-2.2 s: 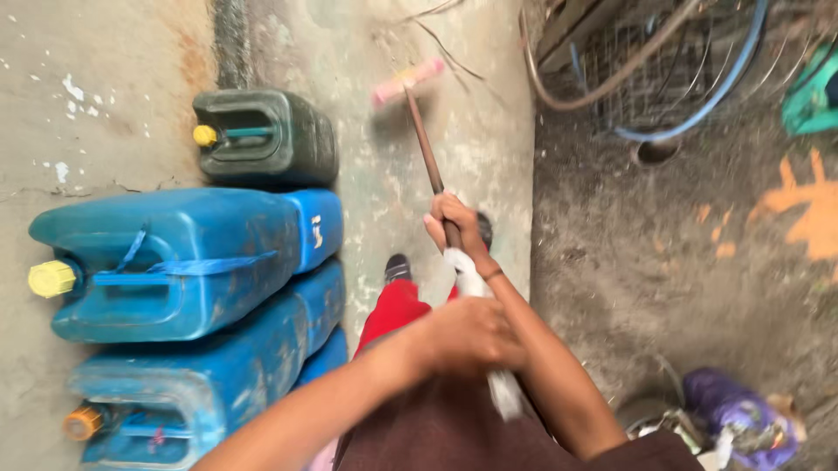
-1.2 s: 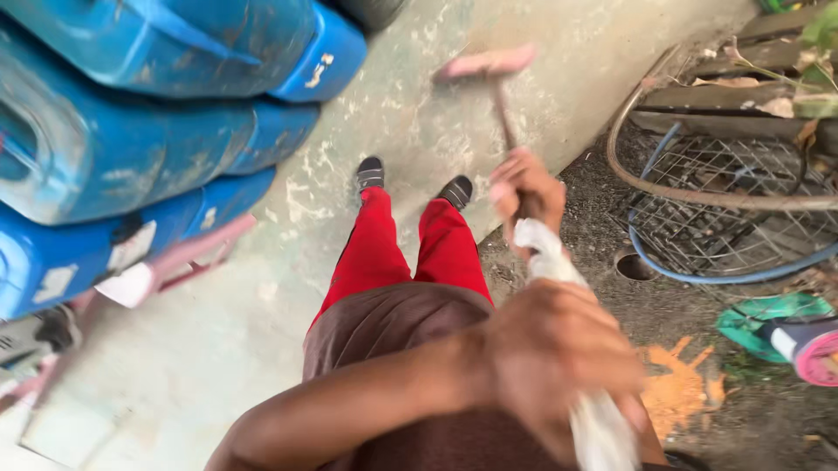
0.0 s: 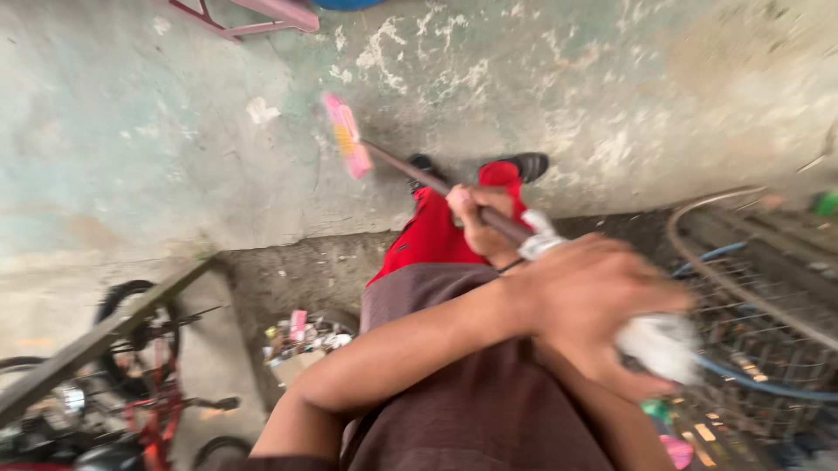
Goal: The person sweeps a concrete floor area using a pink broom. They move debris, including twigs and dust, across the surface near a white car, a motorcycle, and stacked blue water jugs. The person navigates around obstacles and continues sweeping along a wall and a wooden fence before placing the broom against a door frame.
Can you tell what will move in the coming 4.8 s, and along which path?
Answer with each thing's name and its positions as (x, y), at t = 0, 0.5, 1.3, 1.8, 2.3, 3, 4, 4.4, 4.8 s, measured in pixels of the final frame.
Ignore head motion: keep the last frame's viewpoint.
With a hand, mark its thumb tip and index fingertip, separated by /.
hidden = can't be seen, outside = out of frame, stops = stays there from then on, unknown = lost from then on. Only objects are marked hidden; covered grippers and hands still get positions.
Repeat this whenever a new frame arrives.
pink broom with wooden handle: (435, 183) (493, 158) (643, 64) outside outside outside outside outside outside
left hand: (656, 388)/(659, 330) (484, 310)/(473, 294) (607, 188)/(568, 186) outside outside outside outside outside outside
right hand: (459, 194)/(457, 211) (490, 175)/(502, 189) (575, 117)/(587, 123) (594, 98)/(613, 123) (779, 51)/(788, 49) (774, 33)/(772, 59) outside outside outside

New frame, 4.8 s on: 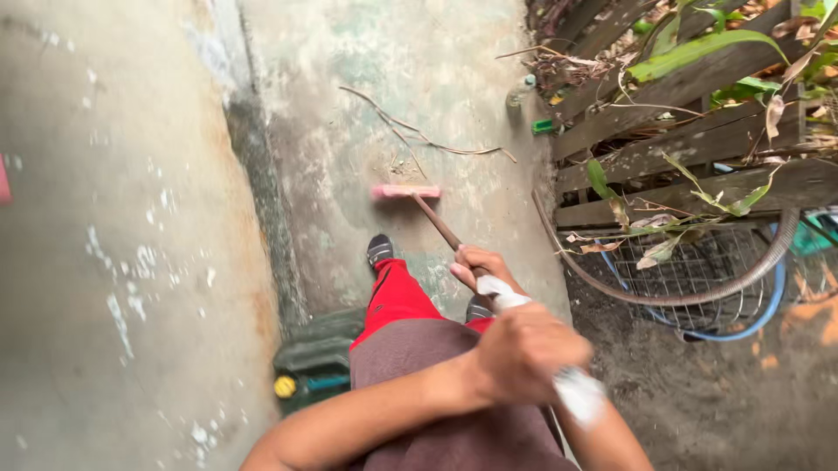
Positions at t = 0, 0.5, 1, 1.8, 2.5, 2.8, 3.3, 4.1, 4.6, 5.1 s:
pink broom with wooden handle: (450, 238) (373, 181) (370, 219) (352, 216) (318, 146) (401, 198) (354, 84) (385, 84) outside (385, 3)
left hand: (567, 379)/(563, 369) (432, 277)/(418, 271) (412, 311)/(394, 305) (360, 333)/(356, 312) (383, 271)/(370, 263) (351, 231)/(329, 235) (441, 193)/(431, 189) (478, 151)/(475, 153) outside (473, 61)/(454, 67)
right hand: (452, 269)/(467, 273) (390, 213)/(397, 223) (388, 254)/(400, 258) (372, 255)/(387, 258) (342, 185)/(354, 192) (416, 232)/(422, 237) (371, 126)/(381, 132) (403, 124)/(409, 126) (375, 51)/(385, 45) (387, 79)/(406, 70)

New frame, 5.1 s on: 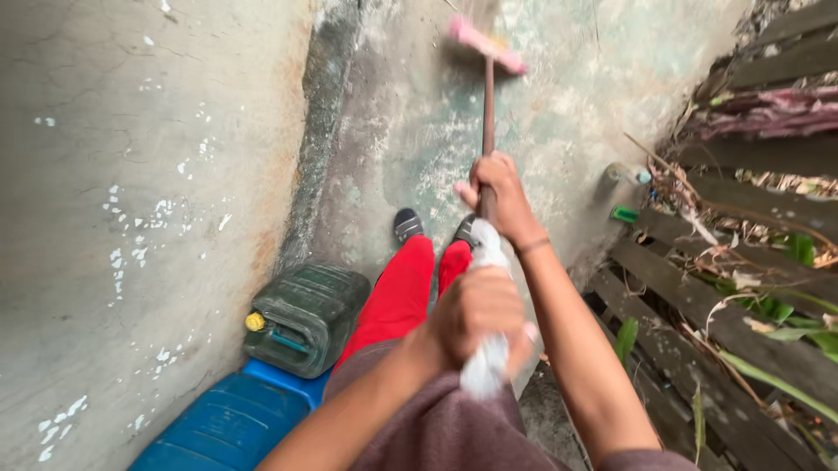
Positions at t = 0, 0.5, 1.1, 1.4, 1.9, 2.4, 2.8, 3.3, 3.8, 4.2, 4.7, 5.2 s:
pink broom with wooden handle: (488, 144) (444, 172) outside outside outside outside outside outside outside outside outside outside
left hand: (523, 336)/(498, 337) (475, 309)/(449, 311) (461, 96)/(427, 70) outside outside unknown
right hand: (454, 191)/(479, 194) (418, 203)/(442, 211) (429, 21)/(453, 19) (517, 23)/(537, 38) outside outside outside outside outside outside outside outside

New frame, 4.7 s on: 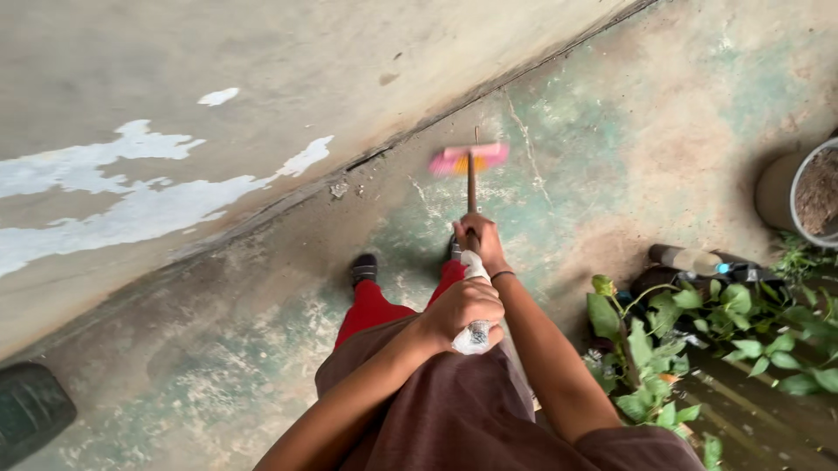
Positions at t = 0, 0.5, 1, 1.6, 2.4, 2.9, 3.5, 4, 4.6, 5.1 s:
pink broom with wooden handle: (471, 205) (539, 230) (436, 251) (337, 248) (293, 313) (332, 273) (348, 270) (325, 264) (287, 314) (281, 311)
left hand: (502, 337)/(484, 330) (687, 339)/(671, 333) (597, 376)/(566, 366) (359, 393)/(335, 400) outside (381, 441)/(354, 435) (410, 415)/(382, 418) (400, 407)/(382, 391) (375, 467)/(354, 452) (326, 423)/(306, 430)
right hand: (457, 228)/(466, 236) (528, 243)/(538, 251) (437, 277)/(446, 271) (362, 272)/(372, 271) (338, 325)/(347, 320) (369, 291)/(381, 288) (377, 289)/(391, 287) (358, 273)/(371, 270) (335, 315)/(346, 314) (335, 305)/(339, 303)

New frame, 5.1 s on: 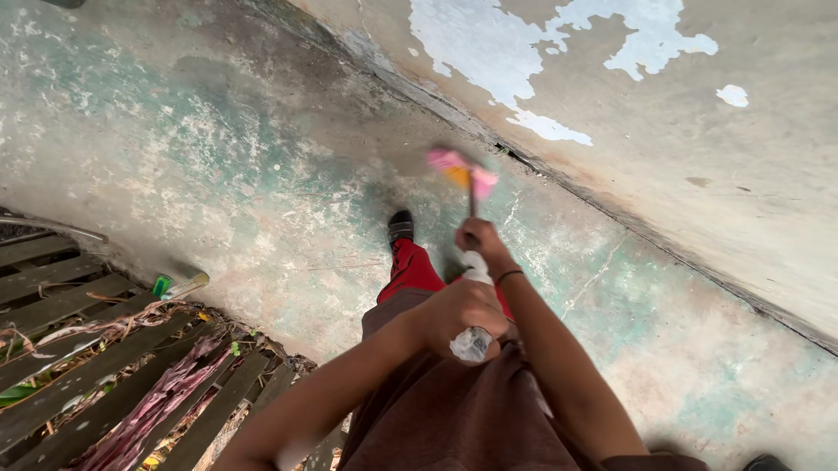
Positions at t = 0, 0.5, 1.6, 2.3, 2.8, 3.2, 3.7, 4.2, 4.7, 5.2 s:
pink broom with wooden handle: (473, 215) (482, 245) (602, 282) (428, 183) (409, 196) (541, 212) (546, 216) (521, 199) (546, 247) (618, 278)
left hand: (499, 353)/(476, 338) (519, 412)/(505, 394) outside (501, 263)/(477, 291) (519, 322)/(491, 332) (553, 320)/(526, 326) (566, 332)/(543, 335) (523, 274)/(501, 287) (577, 365)/(552, 364) (638, 383)/(621, 369)
right hand: (459, 239)/(466, 243) (470, 271)/(482, 278) (558, 296)/(573, 310) (424, 209)/(440, 220) (408, 235)/(431, 238) (501, 252)/(504, 254) (499, 251)/(511, 250) (472, 219)/(476, 221) (514, 280)/(521, 278) (568, 303)/(584, 303)

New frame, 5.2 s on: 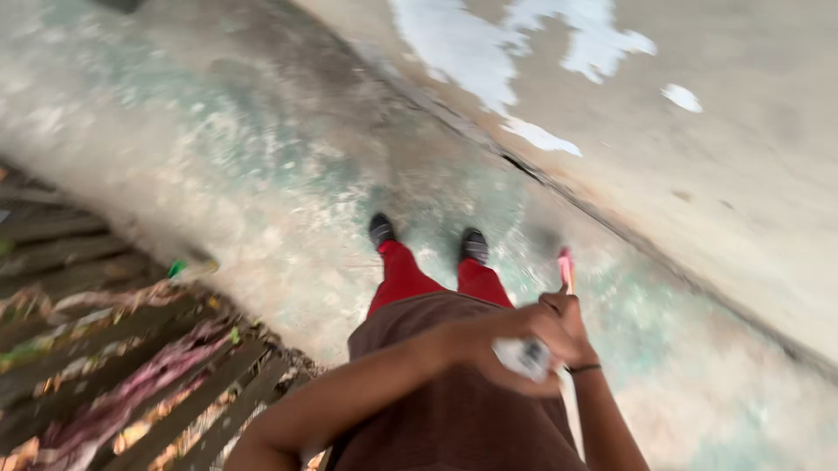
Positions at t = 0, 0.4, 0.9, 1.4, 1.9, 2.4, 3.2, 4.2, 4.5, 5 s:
pink broom with wooden handle: (564, 288) (518, 245) (494, 244) (396, 248) (239, 228) outside outside outside outside outside
left hand: (543, 388)/(529, 373) (547, 388)/(537, 367) (554, 421)/(541, 393) (473, 343)/(447, 342) (211, 339)/(202, 348) outside outside outside outside outside
right hand: (530, 315)/(546, 317) (499, 274)/(507, 276) (482, 270)/(496, 280) (418, 261)/(431, 265) (312, 236)/(319, 229) (143, 168)/(114, 129) outside outside outside outside

